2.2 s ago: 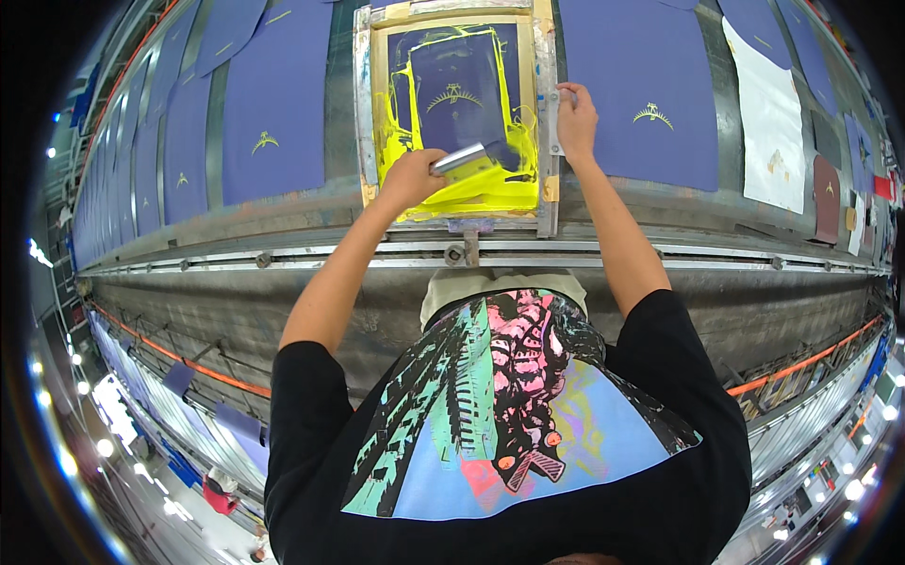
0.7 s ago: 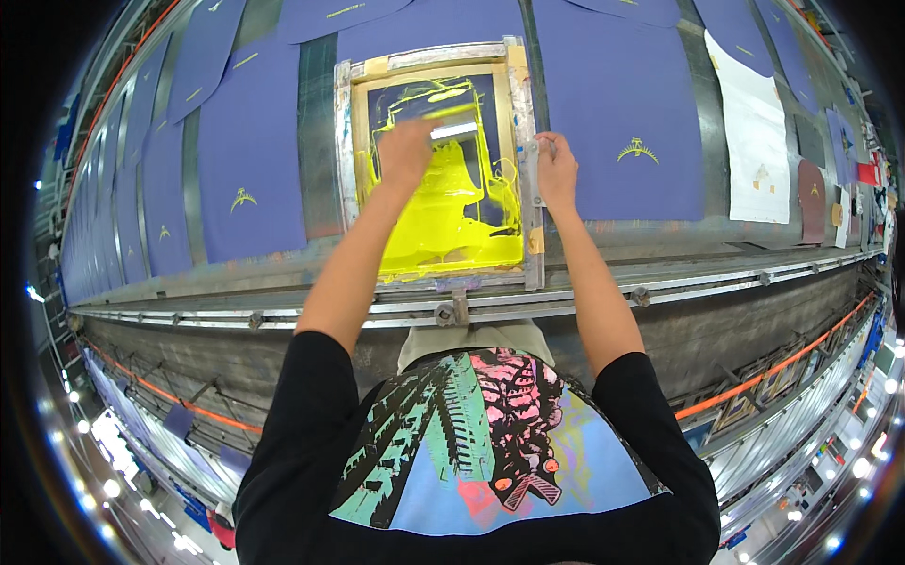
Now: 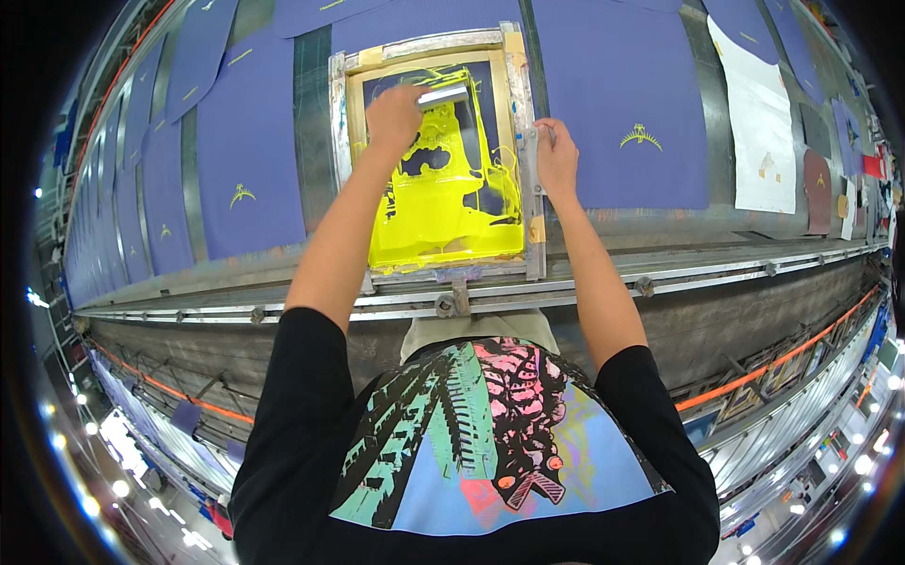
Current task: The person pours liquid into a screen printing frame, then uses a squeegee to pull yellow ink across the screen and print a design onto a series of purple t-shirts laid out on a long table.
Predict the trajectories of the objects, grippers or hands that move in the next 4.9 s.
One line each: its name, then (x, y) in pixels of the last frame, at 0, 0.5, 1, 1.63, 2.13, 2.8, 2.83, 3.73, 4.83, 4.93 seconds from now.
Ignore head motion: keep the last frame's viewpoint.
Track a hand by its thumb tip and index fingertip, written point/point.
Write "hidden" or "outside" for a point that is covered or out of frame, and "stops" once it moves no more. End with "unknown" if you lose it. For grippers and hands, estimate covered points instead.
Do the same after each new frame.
screen printing frame: (437, 153) (438, 153) (278, 191) (264, 195) (263, 195) (261, 192) (260, 192) (268, 195) (200, 211) (202, 211)
metal-handled squeegee: (437, 97) (447, 240) (286, 253) (260, 217) (263, 222) (265, 204) (265, 213) (269, 232) (208, 260) (202, 256)
left hand: (412, 108)/(428, 95) (429, 245)/(443, 229) (279, 266)/(280, 248) (248, 228)/(256, 215) (255, 230)/(262, 219) (249, 211)/(258, 199) (251, 221)/(259, 209) (260, 237)/(268, 231) (202, 266)/(208, 253) (194, 264)/(205, 251)
right hand: (543, 129)/(540, 127) (547, 114)/(545, 112) (347, 146)/(350, 143) (323, 157)/(327, 154) (322, 161)/(328, 158) (317, 163)/(320, 160) (317, 164)/(320, 161) (327, 158)/(331, 154) (227, 179)/(232, 176) (229, 179)/(234, 176)

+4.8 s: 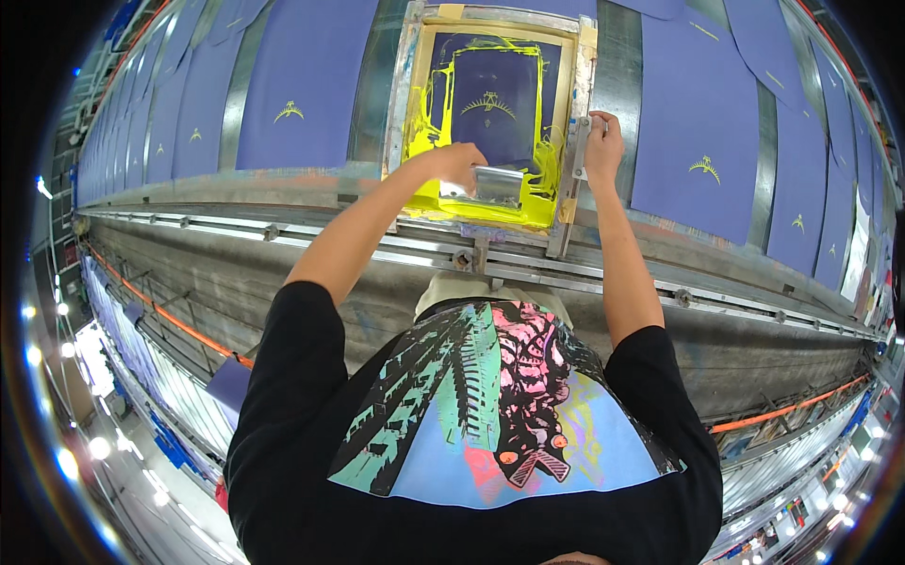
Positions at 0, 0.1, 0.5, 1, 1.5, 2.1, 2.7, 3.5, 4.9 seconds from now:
screen printing frame: (489, 120) (490, 122) (486, 125) (488, 122) (489, 120) (493, 120) (468, 116) (304, 120) (306, 118)
metal-handled squeegee: (482, 188) (478, 179) (499, 84) (495, 75) (486, 164) (501, 88) (458, 185) (295, 164) (314, 82)
left hand: (469, 192)/(478, 179) (463, 184)/(475, 174) (476, 88)/(494, 83) (470, 87)/(483, 76) (468, 165)/(489, 157) (478, 87)/(495, 80) (446, 199)/(454, 178) (285, 180)/(291, 166) (298, 91)/(311, 79)
right hand: (597, 118)/(593, 117) (595, 120)/(592, 118) (594, 122)/(591, 120) (593, 120)/(590, 119) (593, 121)/(591, 120) (592, 121)/(588, 119) (576, 96)/(573, 95) (374, 95)/(377, 95) (374, 99)/(377, 100)

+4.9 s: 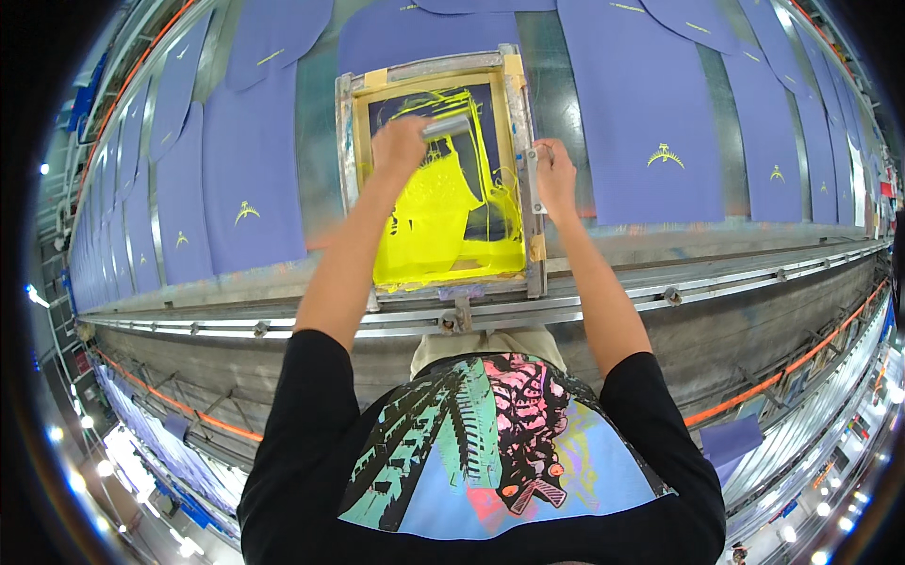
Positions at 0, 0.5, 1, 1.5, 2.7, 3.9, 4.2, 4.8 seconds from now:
screen printing frame: (441, 172) (440, 175) (440, 178) (385, 180) (258, 217) (256, 213) (255, 215) (263, 217)
metal-handled squeegee: (438, 127) (430, 130) (443, 181) (407, 230) (244, 166) (256, 251) (246, 153) (260, 280)
left hand: (417, 138)/(432, 123) (409, 146)/(420, 130) (422, 190)/(442, 176) (405, 257)/(403, 229) (233, 180)/(239, 167) (247, 253)/(254, 242) (236, 168)/(243, 156) (254, 284)/(258, 272)
right hand: (543, 147)/(539, 148) (542, 146)/(540, 146) (541, 151)/(539, 149) (485, 129)/(484, 128) (310, 185)/(312, 181) (310, 188)/(312, 184) (306, 185)/(310, 182) (311, 177)/(315, 174)

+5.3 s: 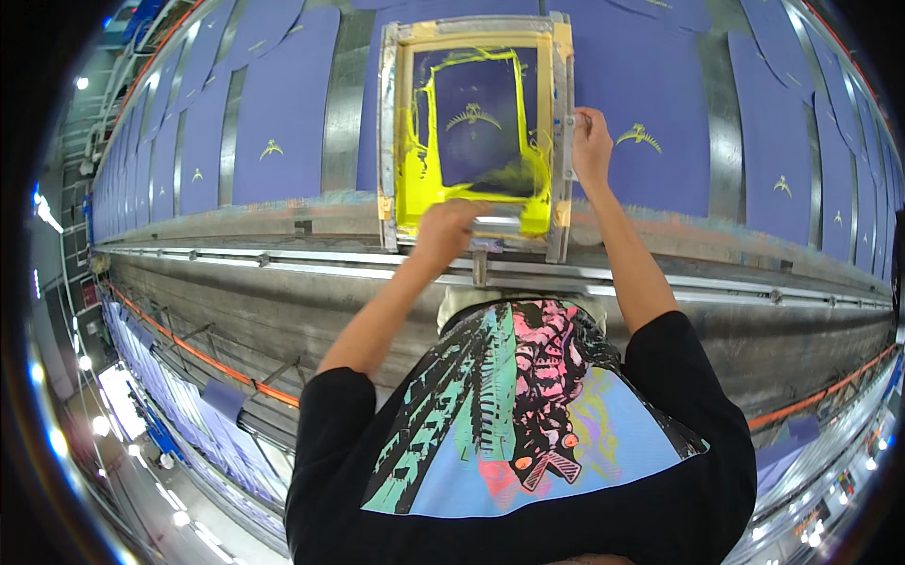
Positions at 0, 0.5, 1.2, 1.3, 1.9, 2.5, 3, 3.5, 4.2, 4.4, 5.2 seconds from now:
screen printing frame: (477, 131) (453, 134) (455, 131) (454, 130) (454, 132) (457, 136) (450, 127) (298, 150) (288, 154) stops
metal-handled squeegee: (485, 219) (445, 193) (449, 178) (450, 169) (458, 162) (463, 87) (441, 207) (289, 208) (281, 139) (289, 110) (292, 114)
left hand: (469, 228)/(489, 208) (428, 204)/(442, 192) (434, 179)/(454, 170) (431, 168)/(450, 156) (439, 168)/(458, 158) (443, 92)/(458, 85) (423, 214)/(436, 196) (278, 223)/(286, 203) (268, 151)/(280, 138) (274, 117)/(285, 107) (280, 121)/(289, 109)
right hand: (581, 115)/(580, 113) (552, 119)/(553, 118) (556, 118)/(556, 117) (556, 118)/(556, 116) (556, 117)/(555, 117) (559, 118)/(558, 115) (554, 101)/(553, 98) (357, 121)/(360, 118) (343, 125)/(347, 124) stops

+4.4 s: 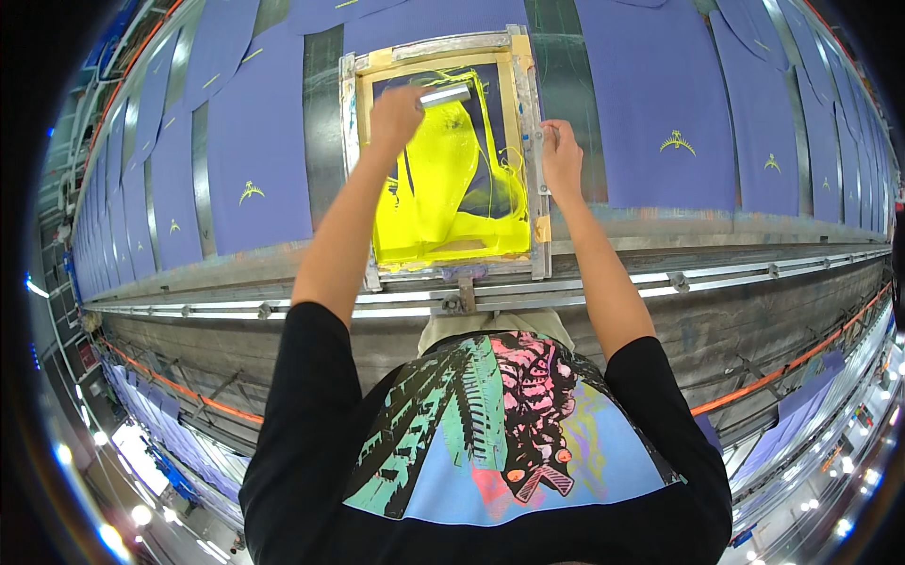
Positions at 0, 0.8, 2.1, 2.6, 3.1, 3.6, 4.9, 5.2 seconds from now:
screen printing frame: (445, 154) (446, 155) (432, 152) (267, 196) stops
metal-handled squeegee: (438, 97) (443, 104) (441, 233) (266, 249) (277, 243) (264, 186) (259, 133) (275, 201)
left hand: (414, 104)/(429, 92) (422, 110)/(435, 96) (426, 249)/(435, 226) (261, 269)/(260, 250) (266, 253)/(275, 237) (253, 196)/(262, 183) (247, 148)/(252, 133) (261, 209)/(272, 197)
right hand: (548, 127)/(547, 125) (549, 133)/(547, 131) (539, 110)/(536, 108) (325, 159)/(329, 154) stops

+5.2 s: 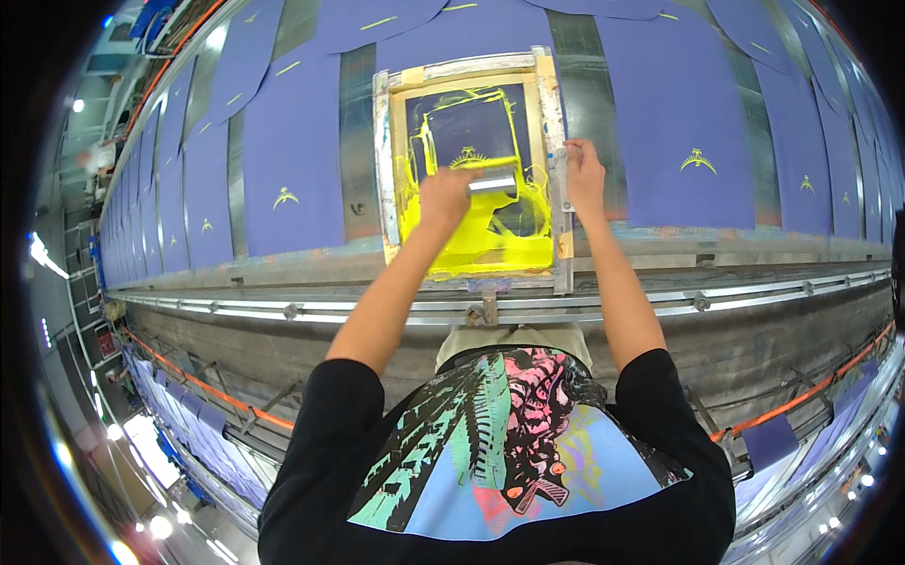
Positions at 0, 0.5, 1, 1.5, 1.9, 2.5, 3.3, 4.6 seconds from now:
screen printing frame: (474, 171) (414, 171) (293, 205) (301, 204) (300, 203) (297, 204) (295, 205) (207, 229)
metal-handled squeegee: (484, 179) (429, 235) (282, 245) (296, 223) (301, 206) (291, 159) (293, 155) (221, 263)
left hand: (461, 185)/(479, 174) (428, 263)/(430, 234) (281, 266)/(281, 251) (285, 231)/(295, 215) (289, 217)/(298, 207) (278, 168)/(287, 156) (281, 166)/(288, 153) (217, 276)/(219, 268)
right hand: (572, 147)/(571, 144) (516, 132)/(515, 130) (352, 172)/(354, 168) (354, 170)/(359, 167) (356, 174)/(361, 170) (353, 176)/(358, 173) (352, 176)/(356, 172) (232, 211)/(234, 207)

